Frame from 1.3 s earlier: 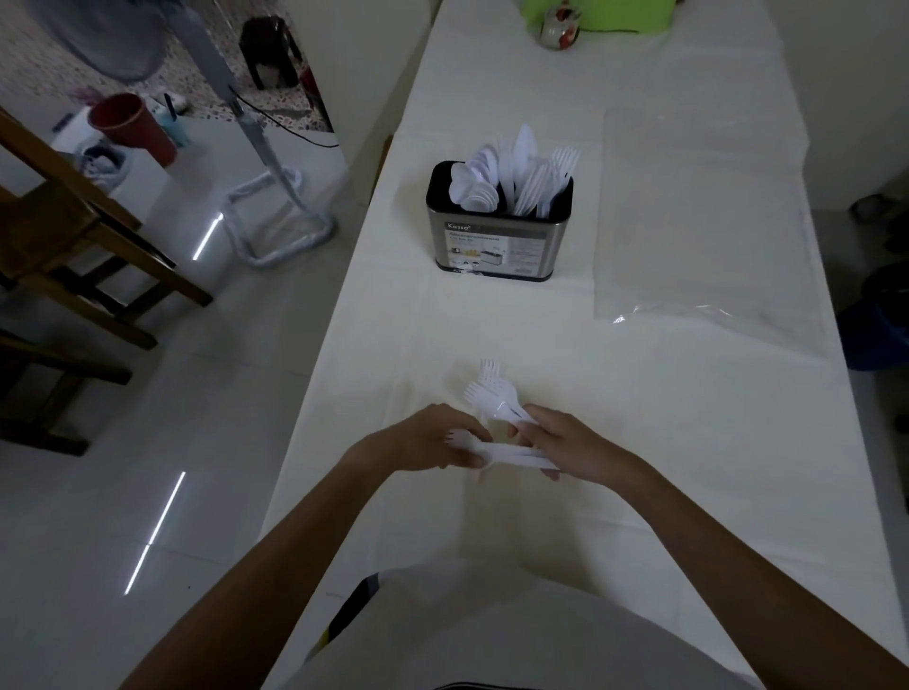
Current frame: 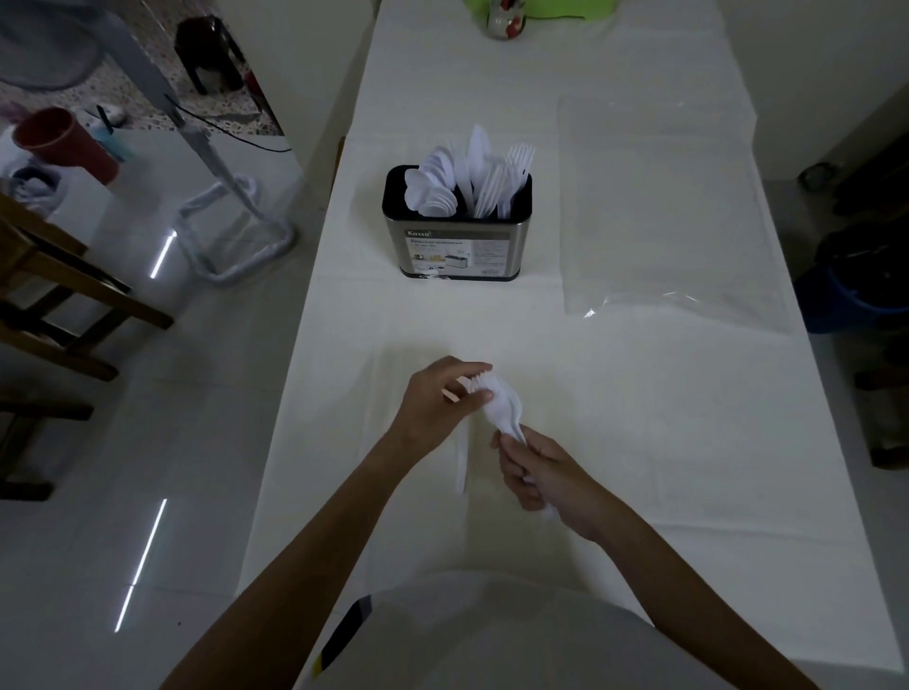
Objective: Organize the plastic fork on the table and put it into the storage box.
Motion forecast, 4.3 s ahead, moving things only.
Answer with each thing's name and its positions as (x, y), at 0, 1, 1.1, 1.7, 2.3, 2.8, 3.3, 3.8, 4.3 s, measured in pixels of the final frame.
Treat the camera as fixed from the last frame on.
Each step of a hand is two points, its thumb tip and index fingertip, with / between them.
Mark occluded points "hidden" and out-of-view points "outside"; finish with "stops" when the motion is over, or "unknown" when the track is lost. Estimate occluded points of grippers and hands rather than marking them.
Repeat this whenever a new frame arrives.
bunch of white plastic forks: (511, 427) (550, 427) (545, 419) (529, 384) (517, 353) (577, 178) (528, 180) (516, 190) (516, 190)
white plastic fork: (462, 452) (529, 421) (532, 411) hidden hidden hidden hidden hidden hidden
left hand: (480, 386)/(479, 365) (526, 371)/(514, 377) (527, 368)/(509, 370) (533, 342)/(538, 333) (531, 314)/(534, 294) (402, 166)/(401, 148) (387, 202)/(388, 186) (386, 204)/(386, 188) (403, 272)/(400, 261)
right hand: (506, 434)/(497, 449) (529, 414)/(515, 425) (528, 402)/(513, 423) (526, 378)/(512, 386) (505, 355)/(496, 376) (559, 177)/(547, 197) (506, 205)/(531, 196) (516, 205)/(525, 168) (554, 230)/(577, 176)

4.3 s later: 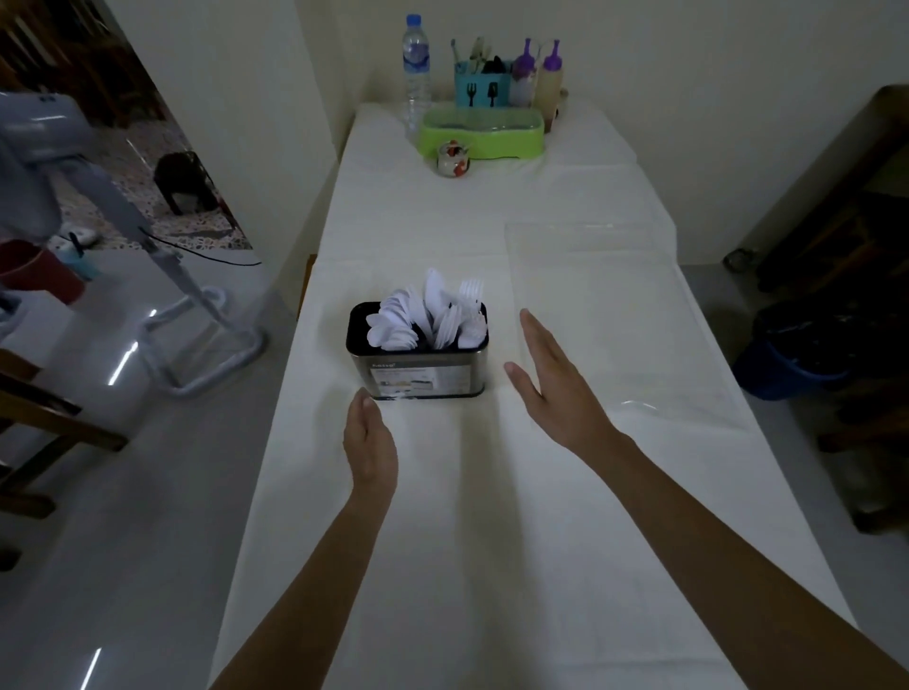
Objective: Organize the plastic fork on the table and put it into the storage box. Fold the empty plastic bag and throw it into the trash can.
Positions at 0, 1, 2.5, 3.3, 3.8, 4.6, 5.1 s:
clear plastic bag: (611, 316) (606, 319) (655, 475) (643, 494) (624, 488) (640, 540) (722, 580)
left hand: (369, 404)/(366, 390) (550, 389)/(531, 396) (564, 549)/(586, 540) (544, 511)/(525, 536) (547, 497)/(519, 477) (617, 556)/(590, 536) (679, 583)/(676, 560)
right hand: (510, 363)/(525, 312) (718, 393)/(724, 395) (809, 683)/(808, 625) (719, 458)/(731, 462) (679, 450)/(688, 421) (744, 581)/(749, 592) (844, 641)/(860, 648)

